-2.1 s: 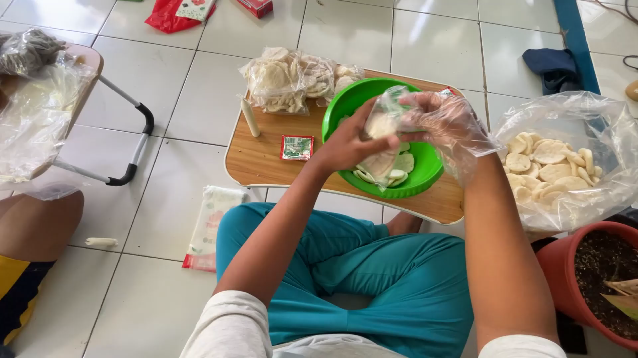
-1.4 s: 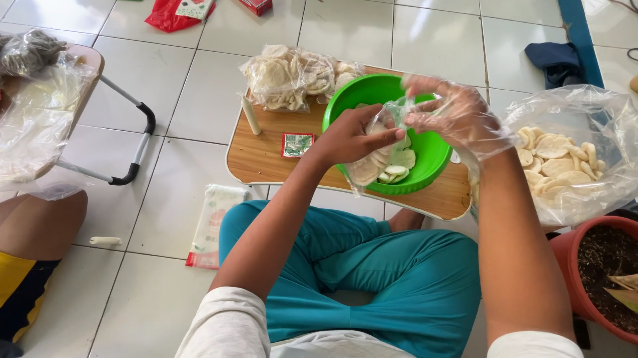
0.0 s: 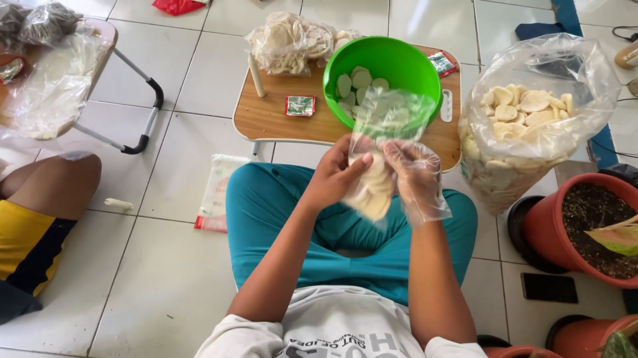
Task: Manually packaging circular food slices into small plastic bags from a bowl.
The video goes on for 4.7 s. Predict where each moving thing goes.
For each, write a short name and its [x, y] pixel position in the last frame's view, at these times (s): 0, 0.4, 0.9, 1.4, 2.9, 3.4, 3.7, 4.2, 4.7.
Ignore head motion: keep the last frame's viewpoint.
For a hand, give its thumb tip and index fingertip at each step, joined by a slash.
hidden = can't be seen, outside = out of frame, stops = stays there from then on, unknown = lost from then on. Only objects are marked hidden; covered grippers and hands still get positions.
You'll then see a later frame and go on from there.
small clear plastic bag filled with slices: [379, 169] [371, 200] [357, 199] [349, 205] [362, 170] [359, 153] [351, 159] [355, 152] [353, 151]
left hand: [372, 158]/[374, 144] [369, 176]/[371, 175] [365, 166]/[361, 186] [369, 176]/[356, 196] [362, 143]/[360, 164] [354, 143]/[350, 142] [352, 132]/[342, 143] [341, 118]/[328, 106] [346, 122]/[351, 111]
right hand: [379, 137]/[380, 142] [373, 178]/[373, 196] [386, 157]/[378, 162] [362, 175]/[372, 174] [364, 160]/[379, 156] [386, 159]/[408, 161] [384, 148]/[398, 141] [397, 140]/[406, 138] [371, 161]/[373, 147]

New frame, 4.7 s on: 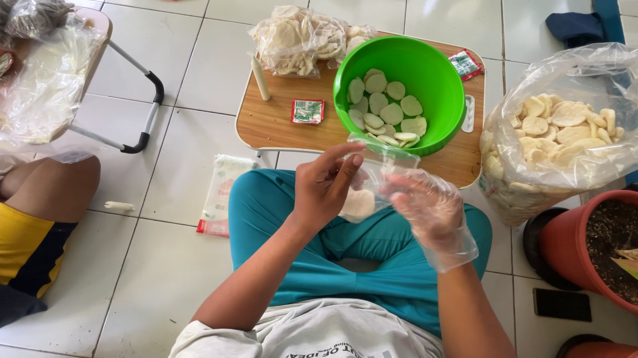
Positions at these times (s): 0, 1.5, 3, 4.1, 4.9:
small clear plastic bag filled with slices: [367, 189] [376, 188] [379, 199] [365, 212] [355, 196]
left hand: [360, 159]/[366, 146] [359, 167]/[367, 164] [363, 169]/[388, 163] [366, 190]/[370, 189] [330, 169]/[330, 189]
right hand: [385, 199]/[388, 182] [407, 183]/[413, 176] [413, 176]/[414, 165] [378, 188]/[380, 186] [363, 207]/[375, 176]

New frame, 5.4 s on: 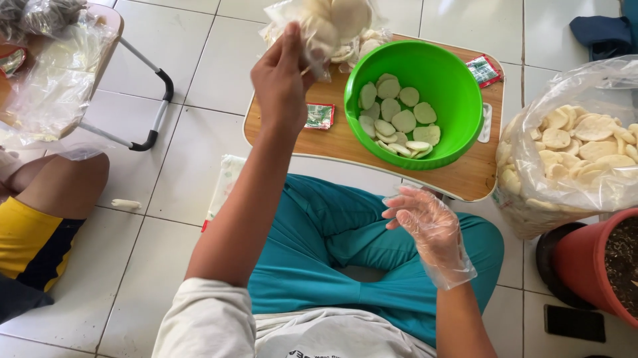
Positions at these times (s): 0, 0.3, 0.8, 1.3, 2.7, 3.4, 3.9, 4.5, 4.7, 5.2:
small clear plastic bag filled with slices: [327, 24] [350, 15] [359, 21] [361, 16] [352, 44] [348, 47] [346, 49] [335, 60] stops
green plastic bowl: [414, 104] [414, 104] [414, 104] [411, 106] [425, 109] [421, 117] [421, 118] [413, 127] stops
left hand: [292, 32]/[309, 30] [332, 24]/[340, 30] [337, 30]/[340, 32] [345, 34]/[346, 36] [343, 68]/[339, 72] [338, 68]/[336, 79] [341, 65]/[336, 77] [217, 206]/[219, 204] [208, 245]/[208, 240] [234, 229]/[233, 223]
right hand: [399, 219]/[402, 189] [403, 219]/[405, 193] [450, 174]/[414, 178] [430, 153]/[420, 178] [459, 151]/[439, 173] [446, 159]/[441, 172] [447, 161]/[435, 175] [394, 198]/[377, 210] [371, 202]/[369, 207] [371, 195]/[372, 199]

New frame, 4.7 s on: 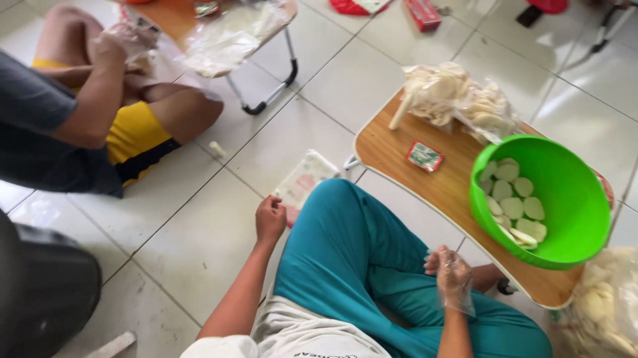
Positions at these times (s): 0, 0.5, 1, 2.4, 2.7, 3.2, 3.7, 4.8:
small empty clear plastic bag: hidden hidden hidden [285, 171] [287, 165] [309, 185] [388, 261] [463, 180]
left hand: [279, 207]/[281, 203] [299, 206]/[300, 201] [284, 187]/[287, 196] [275, 176]/[278, 168] [280, 162]/[284, 158] [316, 176]/[322, 173] [408, 238]/[395, 243] [391, 131]/[406, 135]
right hand: [443, 250]/[436, 253] [442, 243]/[439, 248] [441, 244]/[437, 249] [429, 251]/[427, 255] [426, 251]/[425, 255] [429, 253]/[430, 250] [380, 247]/[381, 246] [546, 206]/[539, 209]

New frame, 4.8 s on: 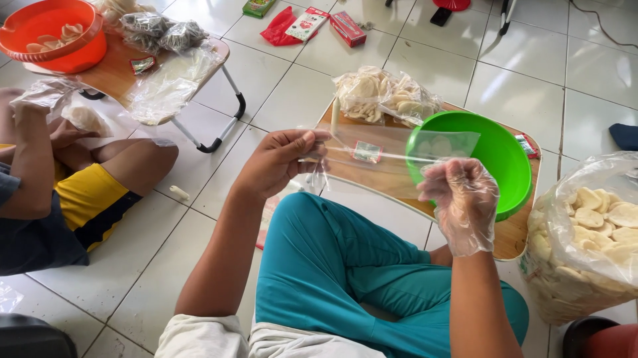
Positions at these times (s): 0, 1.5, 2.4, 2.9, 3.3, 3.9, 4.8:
small empty clear plastic bag: [384, 159] [409, 252] [405, 245] [401, 246] [410, 238] [408, 244] [402, 252]
left hand: [309, 133]/[325, 134] [397, 244]/[406, 239] [394, 254]/[402, 223] [394, 229]/[393, 234] [398, 232]/[400, 234] [405, 237]/[395, 243] [397, 252]/[395, 252]
right hand: [457, 162]/[455, 167] [431, 250]/[426, 246] [420, 250]/[420, 234] [407, 247]/[412, 242] [412, 243]/[425, 241] [413, 237]/[411, 251] [411, 263]/[419, 255]

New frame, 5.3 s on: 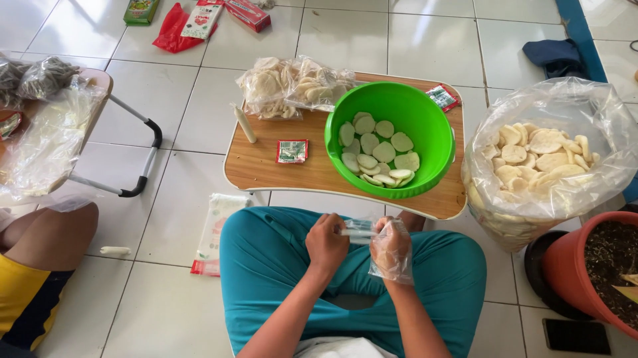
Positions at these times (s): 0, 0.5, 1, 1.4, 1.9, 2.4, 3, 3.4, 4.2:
small empty clear plastic bag: [359, 230] [361, 231] [368, 232] [363, 237] [370, 214] [386, 147] [385, 132] [388, 125] [379, 124]
left hand: [336, 229]/[341, 233] [341, 229]/[344, 233] [366, 231]/[353, 227] [350, 226]/[349, 231] [350, 208]/[347, 213] [367, 143]/[361, 139] [373, 122]/[371, 119] [373, 114]/[367, 116] [364, 119]/[356, 120]
right hand: [376, 224]/[374, 231] [378, 224]/[374, 228] [388, 212]/[387, 230] [369, 236]/[380, 230] [385, 209]/[392, 210] [397, 142]/[409, 147] [397, 131]/[407, 134] [400, 128]/[403, 128] [395, 138]/[395, 134]

